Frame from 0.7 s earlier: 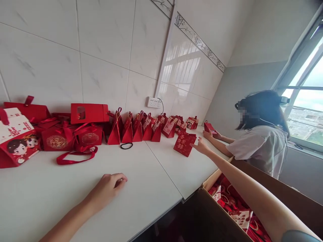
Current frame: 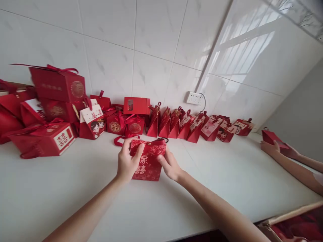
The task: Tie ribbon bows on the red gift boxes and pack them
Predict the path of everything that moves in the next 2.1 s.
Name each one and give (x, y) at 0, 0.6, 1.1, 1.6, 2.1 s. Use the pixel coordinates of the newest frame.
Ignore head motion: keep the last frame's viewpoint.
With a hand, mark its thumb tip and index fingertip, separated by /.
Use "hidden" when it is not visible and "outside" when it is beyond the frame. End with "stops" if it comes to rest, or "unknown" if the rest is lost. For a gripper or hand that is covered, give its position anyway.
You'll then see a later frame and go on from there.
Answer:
red floral gift box with ribbon loop: (147, 160) (163, 169) (156, 161) (160, 168) (160, 171)
left hand: (143, 144)/(139, 141) (161, 164)/(163, 161) (157, 163)/(161, 150) (154, 156)/(155, 150) (156, 157)/(166, 152)
right hand: (156, 153)/(153, 149) (172, 153)/(172, 159) (159, 170)/(159, 149) (167, 155)/(163, 150) (164, 155)/(167, 155)

